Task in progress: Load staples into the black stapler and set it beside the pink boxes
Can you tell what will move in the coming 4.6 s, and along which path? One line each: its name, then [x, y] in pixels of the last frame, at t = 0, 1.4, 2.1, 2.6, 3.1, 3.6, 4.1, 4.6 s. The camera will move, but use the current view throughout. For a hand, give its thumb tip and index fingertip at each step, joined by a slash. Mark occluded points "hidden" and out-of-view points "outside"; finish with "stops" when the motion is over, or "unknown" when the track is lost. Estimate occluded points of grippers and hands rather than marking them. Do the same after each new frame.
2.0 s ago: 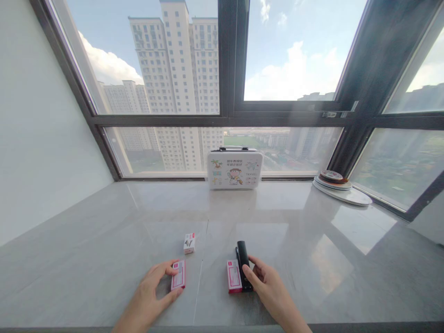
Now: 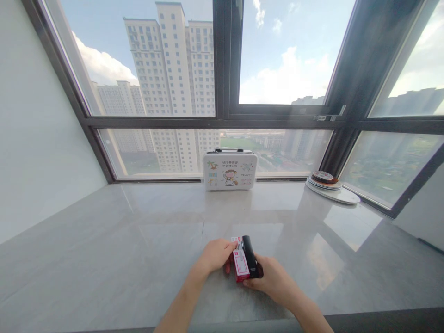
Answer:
black stapler: [250, 256] [294, 249] stops
small white box: [237, 243] [276, 237] stops
pink staple box: [241, 263] [286, 254] stops
left hand: [238, 242]/[235, 264] [223, 267]/[223, 247] [223, 266]/[222, 246] unknown
right hand: [249, 283]/[244, 266] [233, 265]/[233, 246] unknown

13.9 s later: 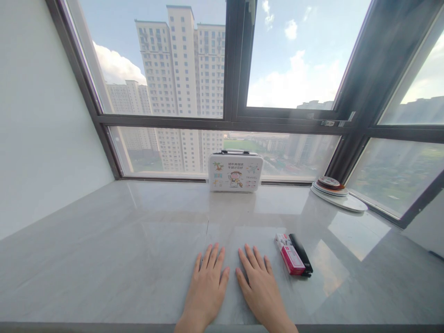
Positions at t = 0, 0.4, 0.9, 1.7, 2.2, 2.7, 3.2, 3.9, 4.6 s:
black stapler: [301, 254] [301, 254] [301, 254] [302, 254] [238, 256] [263, 268] [262, 269] [262, 271] [236, 257]
small white box: [283, 241] [283, 241] [283, 241] [283, 241] [230, 242] stops
pink staple box: [293, 259] [293, 259] [293, 259] [293, 259] [227, 260] [208, 262] [179, 274] [181, 271] [181, 271]
pink staple box: hidden hidden hidden hidden hidden hidden [211, 274] [218, 274] [232, 287]

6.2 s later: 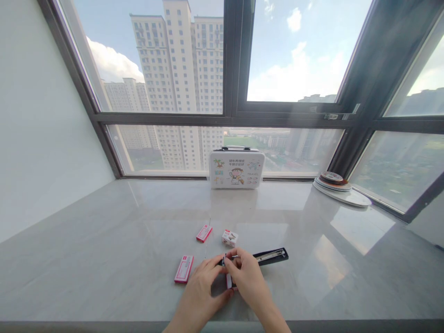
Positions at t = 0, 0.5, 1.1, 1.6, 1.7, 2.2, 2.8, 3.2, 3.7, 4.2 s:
black stapler: [258, 259] [254, 260] [254, 260] [250, 260] [245, 259] [239, 257] [245, 256] [249, 256] [257, 248] [249, 250]
pink staple box: [204, 233] [204, 233] [204, 233] [204, 233] [204, 233] [204, 233] [204, 233] [209, 232] [212, 238] [216, 241]
pink staple box: [230, 281] [232, 281] [241, 279] [246, 281] [246, 281] [246, 281] [200, 268] [210, 264] [222, 260] [230, 260]
left hand: [228, 292]/[232, 274] [228, 292]/[230, 278] [232, 277]/[231, 289] [237, 276]/[237, 273] [237, 276]/[237, 274] [247, 290]/[249, 282] [200, 268]/[195, 266] [212, 252]/[210, 229] [223, 255]/[221, 235] [232, 256]/[226, 238]
right hand: [225, 257]/[227, 261] [238, 282]/[235, 286] [253, 275]/[261, 294] [265, 247]/[263, 245] [250, 249]/[251, 248] [240, 263]/[240, 258] [245, 259]/[246, 256] [251, 258]/[251, 255] [257, 248]/[259, 246] [241, 240]/[245, 239]

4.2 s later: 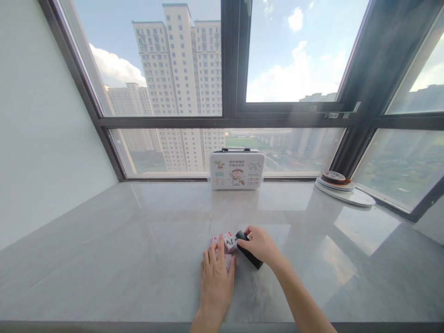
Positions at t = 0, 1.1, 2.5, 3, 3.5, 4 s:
black stapler: [248, 251] [198, 254] stops
small white box: [230, 241] [191, 241] stops
pink staple box: [215, 242] [182, 239] [182, 239] [183, 243] stops
pink staple box: [229, 261] hidden hidden [188, 264] stops
left hand: [231, 257]/[225, 239] [187, 252]/[193, 238] [190, 256]/[197, 242] [245, 272]/[244, 250] [246, 273]/[244, 251] unknown
right hand: [241, 240]/[245, 240] [198, 252]/[194, 249] [238, 252]/[234, 244] [252, 266]/[249, 247] [251, 267]/[249, 248] unknown

